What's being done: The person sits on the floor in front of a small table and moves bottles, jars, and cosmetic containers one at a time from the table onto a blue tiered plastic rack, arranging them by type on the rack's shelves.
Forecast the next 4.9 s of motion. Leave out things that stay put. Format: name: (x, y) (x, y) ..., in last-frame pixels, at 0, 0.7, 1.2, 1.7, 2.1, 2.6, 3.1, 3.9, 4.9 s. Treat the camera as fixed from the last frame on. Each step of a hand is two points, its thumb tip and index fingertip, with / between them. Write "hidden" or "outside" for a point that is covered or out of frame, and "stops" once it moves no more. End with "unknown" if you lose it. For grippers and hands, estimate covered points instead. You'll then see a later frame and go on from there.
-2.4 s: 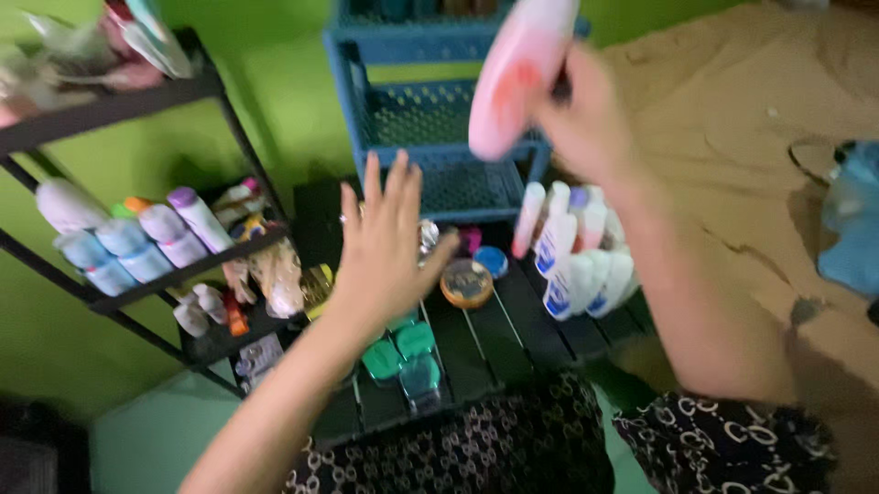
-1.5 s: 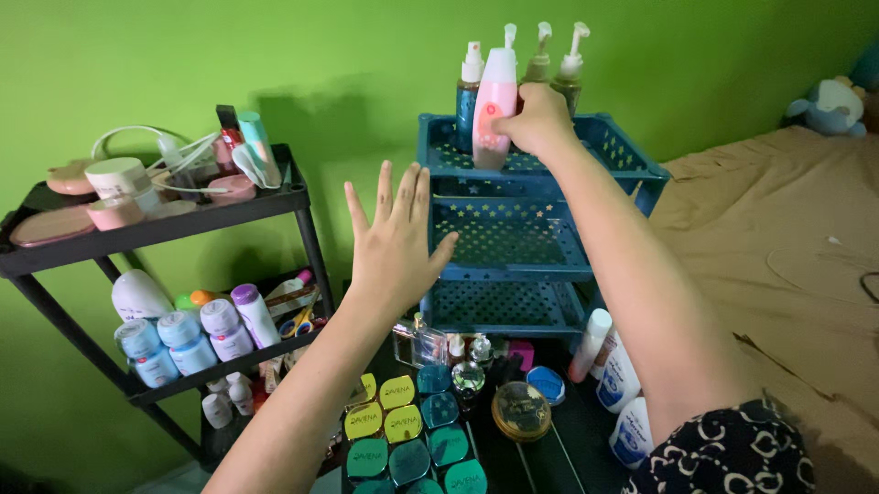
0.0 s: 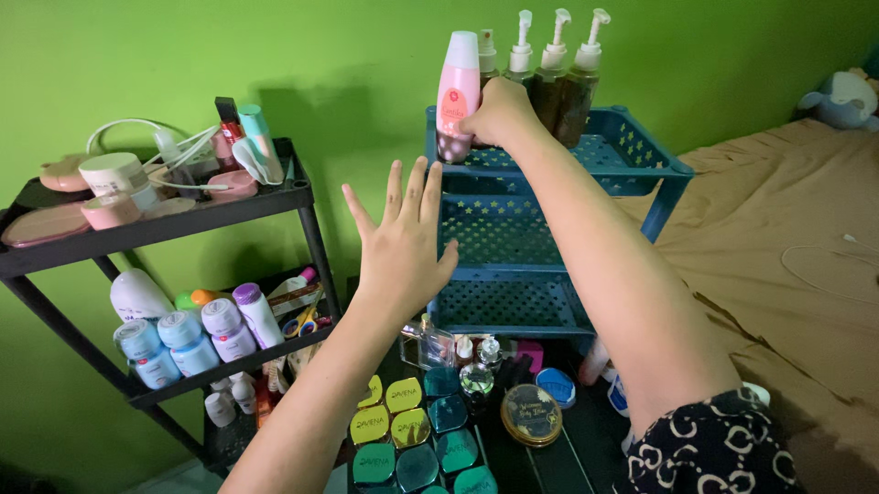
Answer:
pink lotion bottle with orange label: (707, 383) (707, 383) (707, 383) (707, 383) (699, 379) (692, 375) (806, 363) (543, 455) (562, 387)
left hand: (450, 246)/(431, 165) (487, 321)/(439, 259) (540, 487)/(505, 420) outside/(513, 438) outside/(513, 440) outside/(514, 439) outside/(516, 438) outside/(531, 471) (536, 476)/(484, 409)
right hand: (456, 130)/(472, 113) (532, 258)/(552, 218) (551, 446)/(571, 404) (550, 467)/(564, 432) (689, 402)/(697, 380) (688, 369)/(697, 347) (854, 352)/outside (567, 418)/(549, 386) (554, 430)/(555, 403)

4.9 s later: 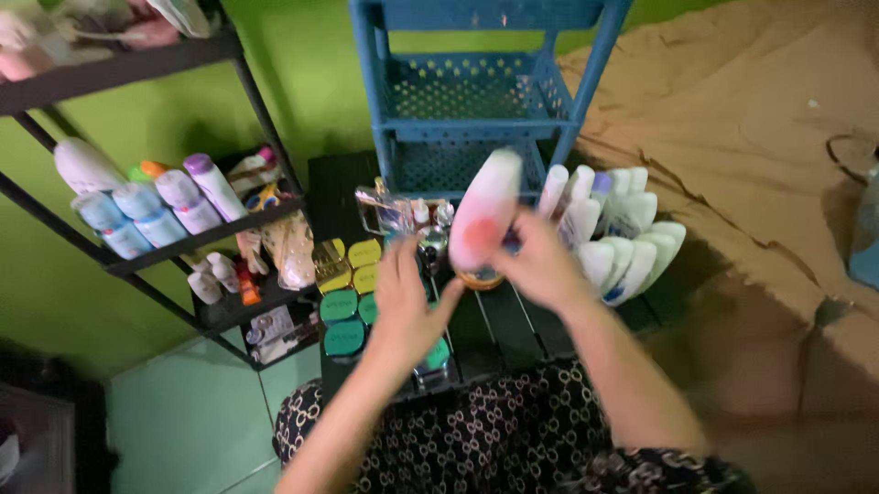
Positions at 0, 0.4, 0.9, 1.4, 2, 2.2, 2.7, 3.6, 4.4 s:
pink lotion bottle with orange label: (485, 213) outside outside outside outside outside outside outside outside
left hand: (460, 283)/(416, 232) (422, 109)/(366, 17) (405, 61)/outside (401, 57)/outside (398, 62)/outside (398, 63)/outside (399, 63)/outside (409, 97)/(366, 16) (457, 301)/(435, 261)
right hand: (475, 247)/(480, 228) outside outside outside outside outside outside outside (470, 292)/(488, 259)

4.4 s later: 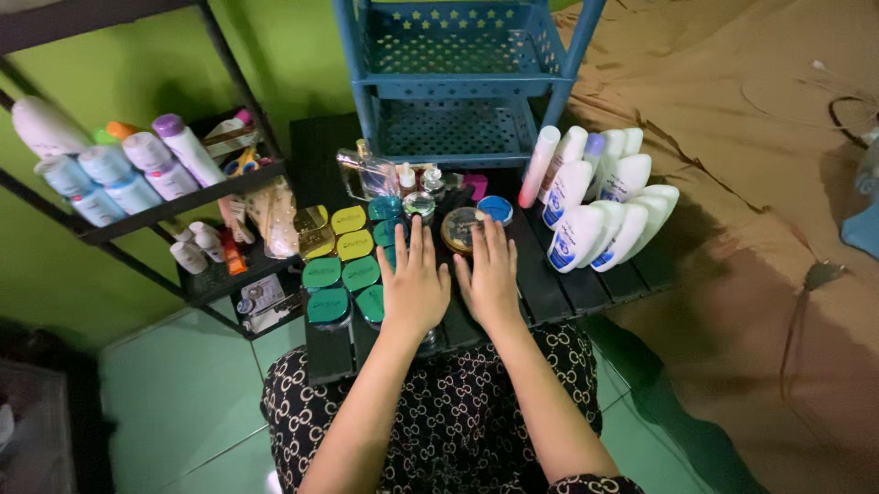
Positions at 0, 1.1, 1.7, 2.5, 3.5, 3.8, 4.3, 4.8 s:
pink and red lotion bottle: (538, 166) (538, 166) (527, 151) (454, 228) (509, 4) outside outside outside
left hand: (444, 268)/(421, 227) (449, 268)/(432, 223) (448, 269)/(430, 224) (451, 266)/(449, 239) (451, 167)/(391, 73) (430, 18)/outside (405, 5)/outside (401, 6)/outside
right hand: (458, 259)/(476, 226) (499, 208)/(516, 175) (524, 155)/(535, 141) (466, 187)/(469, 151) (494, 57)/(511, 36) outside outside outside

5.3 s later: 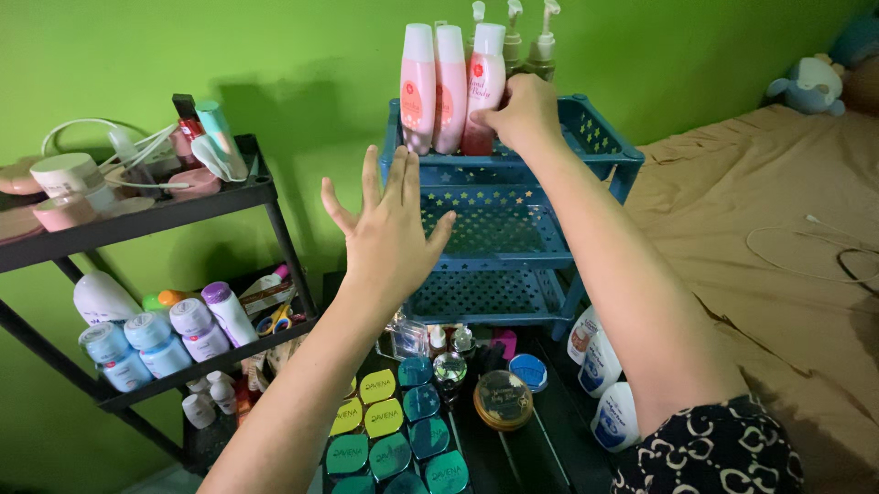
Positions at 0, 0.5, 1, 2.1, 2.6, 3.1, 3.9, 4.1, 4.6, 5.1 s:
pink and red lotion bottle: (483, 91) (483, 89) (478, 87) (478, 91) (480, 90) (506, 112) stops
left hand: (449, 215)/(403, 152) (447, 217)/(404, 154) (444, 215)/(402, 152) (446, 219)/(404, 156) (445, 221)/(404, 156) (457, 253)/(411, 177) (519, 469)/(498, 412) (520, 475)/(500, 418) (522, 476)/(505, 419) (594, 447)/(565, 385)
right hand: (476, 117)/(492, 103) (474, 116)/(489, 101) (478, 112)/(490, 109) (476, 117)/(491, 116) (479, 116)/(493, 116) (518, 148)/(537, 117) (527, 454)/(541, 416) (531, 459)/(545, 423) (543, 467)/(550, 437) (647, 346)/(653, 325)

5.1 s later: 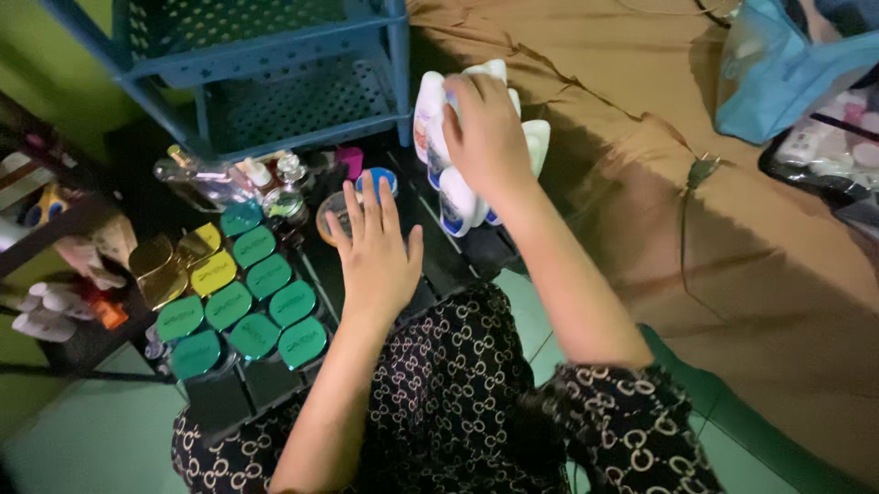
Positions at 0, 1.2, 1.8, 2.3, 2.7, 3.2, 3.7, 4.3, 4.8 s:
white Lovely lotion bottle: (430, 113) (368, 121) (309, 252) (302, 252) (299, 243) outside outside outside outside
left hand: (417, 230)/(377, 179) (392, 250)/(328, 201) (321, 292)/(324, 259) (319, 285)/(318, 263) (309, 283)/(299, 263) (239, 184)/(111, 113) outside outside outside
right hand: (448, 113)/(448, 86) (379, 97)/(372, 65) (288, 209)/(270, 192) (281, 215)/(272, 188) (303, 280)/(298, 245) outside outside outside outside

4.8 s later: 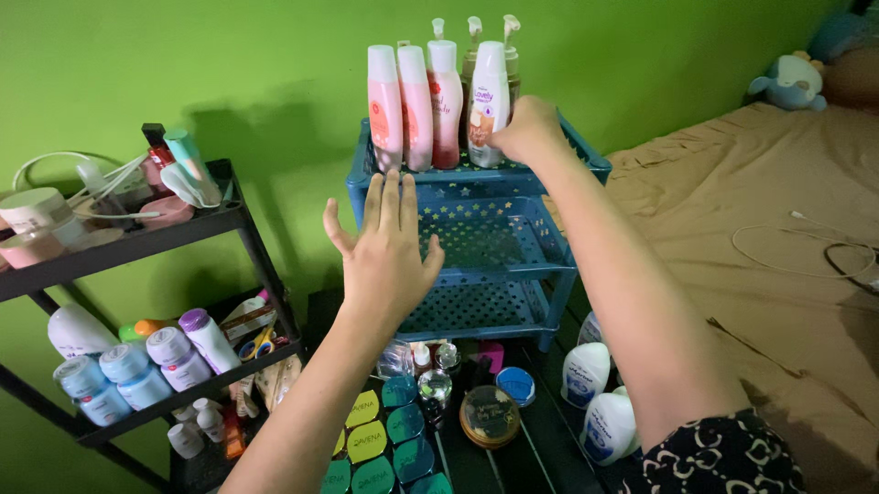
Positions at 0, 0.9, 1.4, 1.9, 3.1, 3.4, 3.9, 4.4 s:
white bottle with blue label: (608, 427) (608, 427) (608, 427) (608, 427) (608, 427) (608, 427) (614, 430) (576, 443)
left hand: (430, 238)/(402, 178) (426, 238)/(399, 175) (426, 241)/(402, 178) (433, 250)/(404, 176) outside/(439, 447) outside/(452, 440) outside/(576, 446) outside/(525, 442)
right hand: (484, 142)/(502, 124) (484, 134)/(490, 132) (480, 138)/(490, 134) (495, 126)/(510, 112) (511, 477)/(523, 450) (565, 485)/(571, 470) (614, 473)/(641, 463) (582, 476)/(595, 465)

